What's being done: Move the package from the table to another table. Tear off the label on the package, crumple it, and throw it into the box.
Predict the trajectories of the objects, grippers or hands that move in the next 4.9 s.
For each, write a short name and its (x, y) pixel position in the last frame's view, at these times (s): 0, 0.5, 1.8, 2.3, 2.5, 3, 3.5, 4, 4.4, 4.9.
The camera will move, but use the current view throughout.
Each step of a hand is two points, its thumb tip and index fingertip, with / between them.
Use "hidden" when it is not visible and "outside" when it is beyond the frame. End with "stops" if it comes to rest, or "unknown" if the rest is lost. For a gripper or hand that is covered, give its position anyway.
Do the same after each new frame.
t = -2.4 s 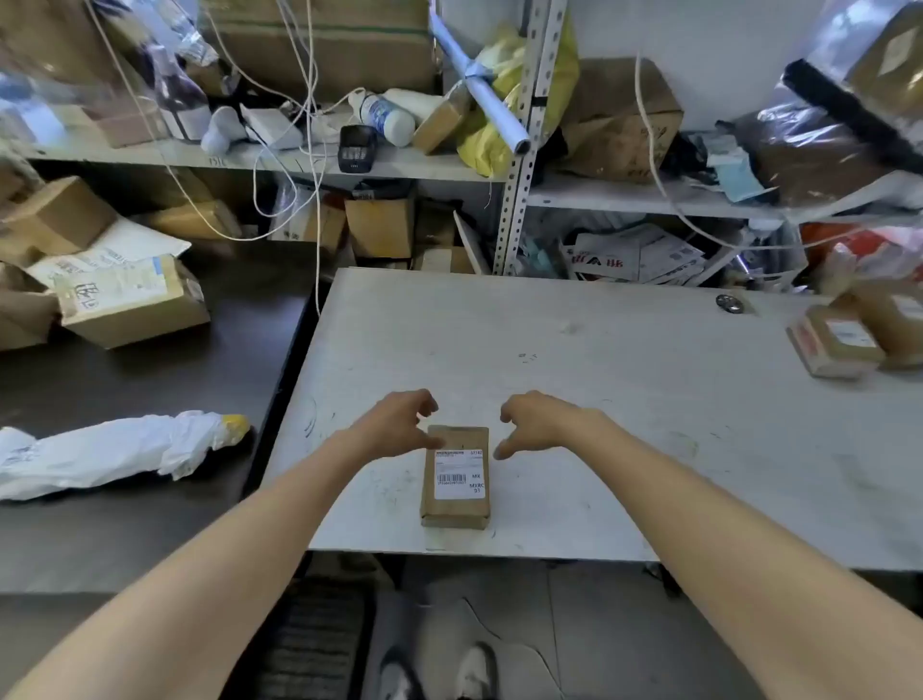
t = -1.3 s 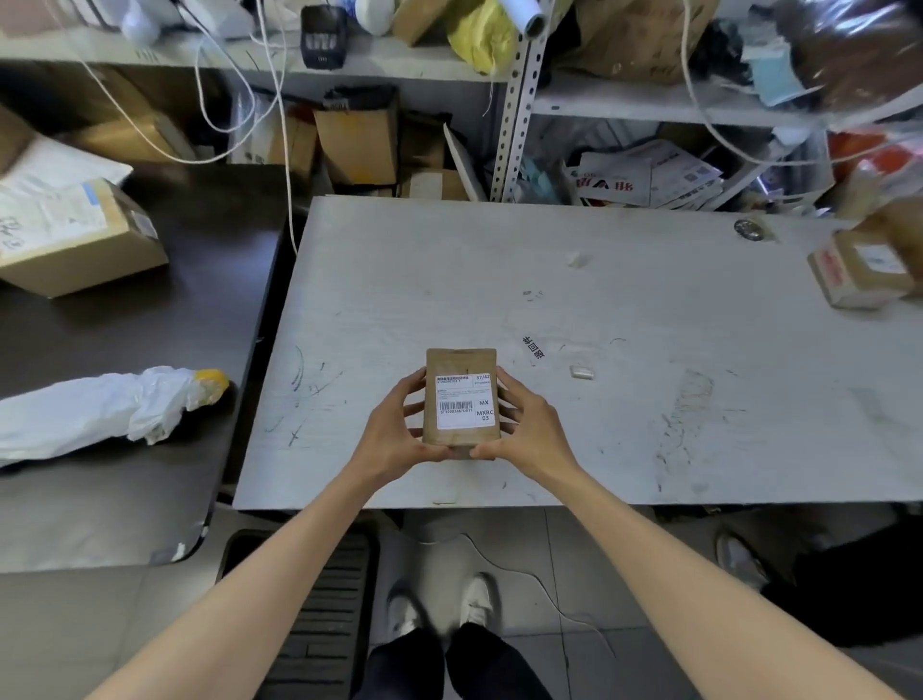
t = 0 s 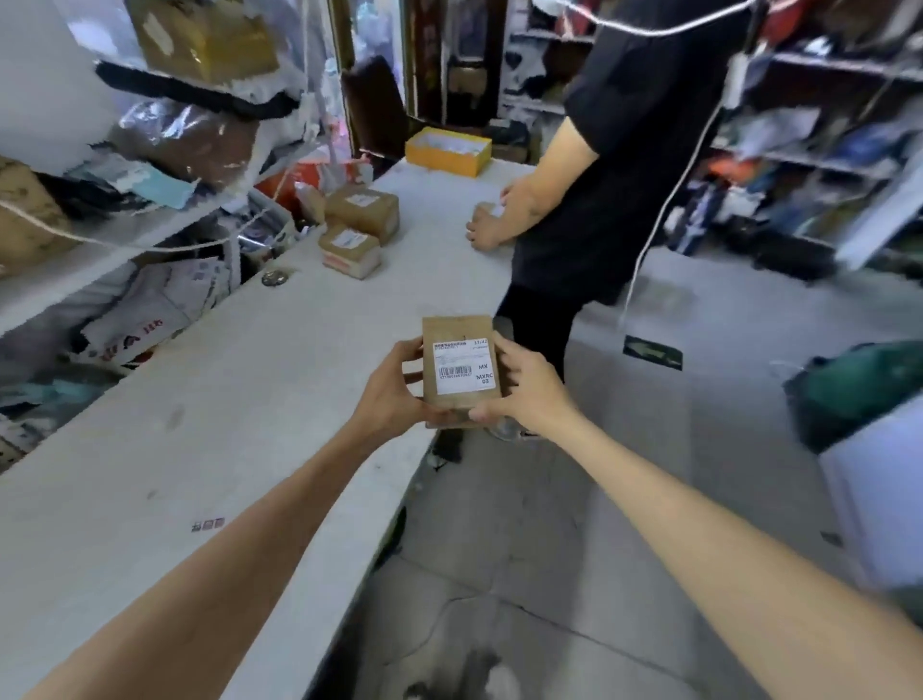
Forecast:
small cardboard package: (461, 369) outside outside outside outside hidden hidden outside outside outside
white barcode shipping label: (463, 365) outside outside outside outside hidden hidden outside outside outside
left hand: (459, 419)/(429, 344) outside outside outside outside outside outside outside outside outside
right hand: (470, 419)/(484, 329) outside outside unknown

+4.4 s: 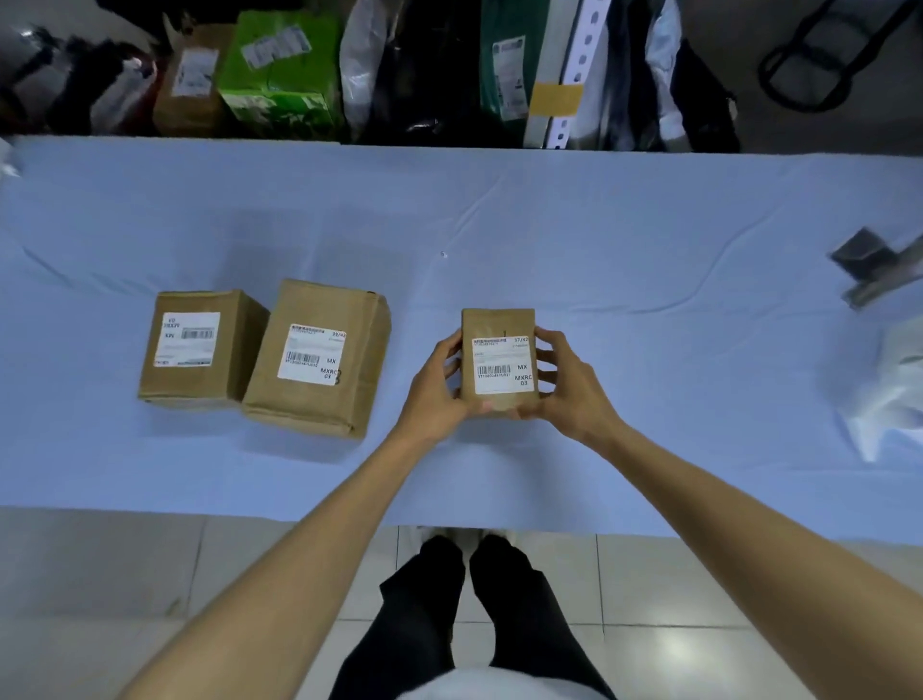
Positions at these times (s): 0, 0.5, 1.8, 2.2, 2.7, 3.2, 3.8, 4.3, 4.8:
left hand: (495, 405)/(464, 334) (492, 403)/(476, 343) (488, 405)/(474, 341) (491, 406)/(489, 362) (488, 408)/(477, 346) (486, 409)/(477, 347) (488, 406)/(476, 344) (488, 406)/(473, 343) (490, 380)/(479, 344)
right hand: (509, 417)/(530, 332) (513, 420)/(527, 335) (508, 418)/(528, 339) (510, 419)/(526, 338) (503, 421)/(531, 345) (508, 425)/(536, 351) (504, 422)/(530, 347) (506, 424)/(529, 355) (511, 428)/(531, 354)

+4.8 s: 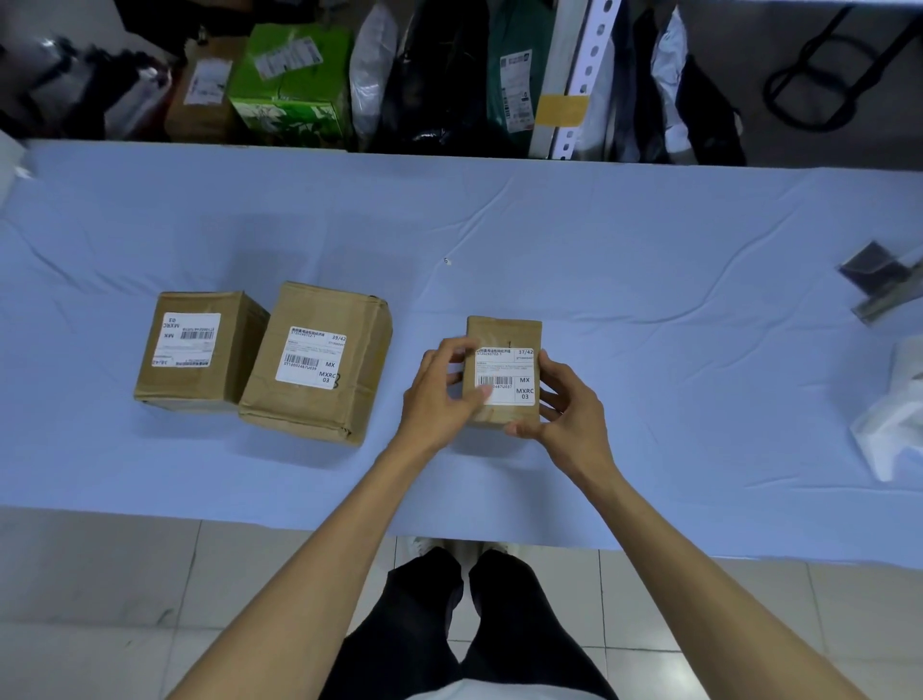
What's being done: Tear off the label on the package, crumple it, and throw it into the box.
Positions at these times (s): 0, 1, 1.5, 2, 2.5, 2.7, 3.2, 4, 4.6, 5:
small cardboard package: (503, 371) (502, 371) (503, 372) (504, 371) (503, 372) (503, 369) (495, 383) (501, 391) stops
white barcode shipping label: (505, 375) (504, 377) (504, 376) (504, 376) (504, 377) (504, 375) (498, 389) (502, 399) stops
left hand: (491, 387)/(480, 351) (472, 340)/(470, 349) (479, 349)/(477, 348) (475, 343)/(469, 348) (470, 341)/(465, 351) (478, 367)/(471, 339) (471, 387)/(467, 356) (468, 372)/(470, 373) (476, 381)/(473, 375) (480, 379)/(476, 380)
right hand: (511, 437)/(533, 362) (509, 434)/(530, 356) (511, 436)/(530, 358) (511, 434)/(532, 354) (510, 436)/(534, 353) (508, 431)/(536, 350) (500, 450)/(532, 354) (523, 454)/(534, 357) (514, 459)/(536, 360) (515, 462)/(534, 361)

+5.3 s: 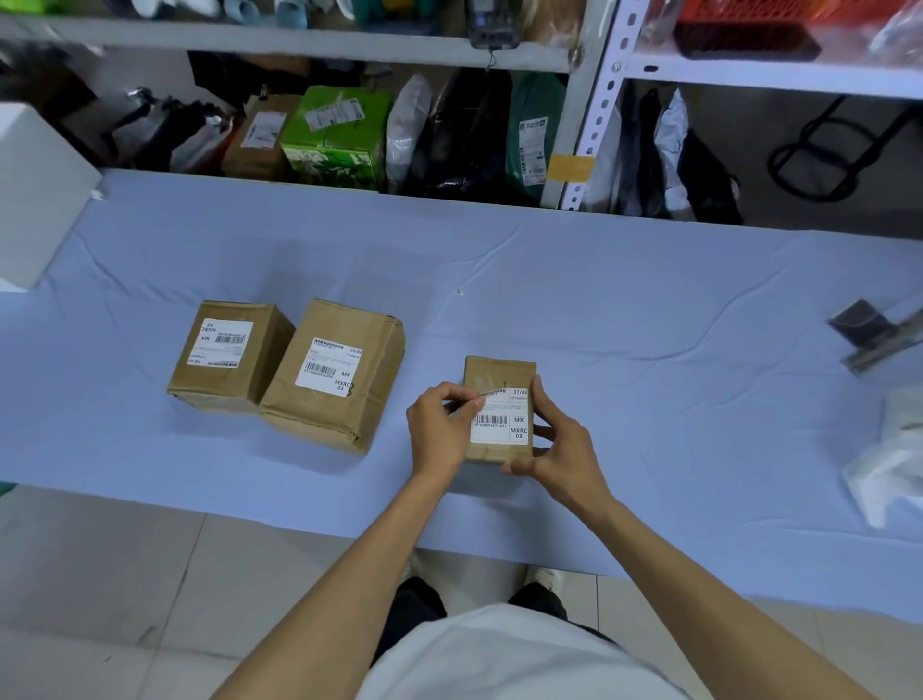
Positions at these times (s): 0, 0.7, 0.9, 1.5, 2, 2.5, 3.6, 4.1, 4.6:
left hand: (480, 398)/(477, 398) (484, 402)/(480, 398) (486, 421)/(470, 383) (478, 398)/(474, 399) stops

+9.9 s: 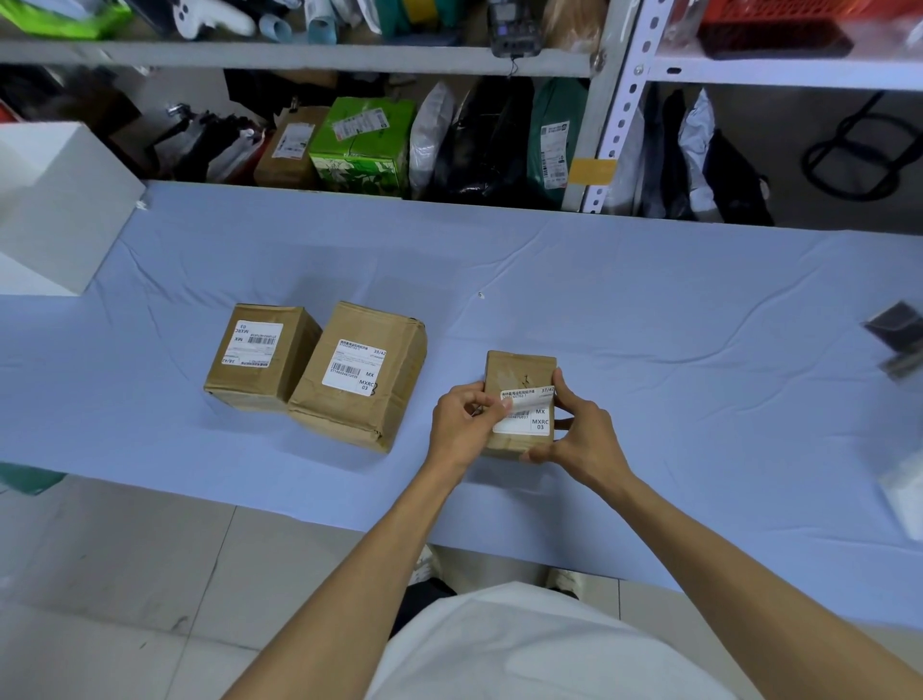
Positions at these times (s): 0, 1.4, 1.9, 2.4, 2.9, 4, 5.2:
left hand: (510, 399)/(505, 407) (508, 399)/(500, 407) (505, 398)/(497, 408) (509, 400)/(501, 404) (506, 399)/(500, 402) (504, 399)/(498, 403) (500, 389)/(492, 389)

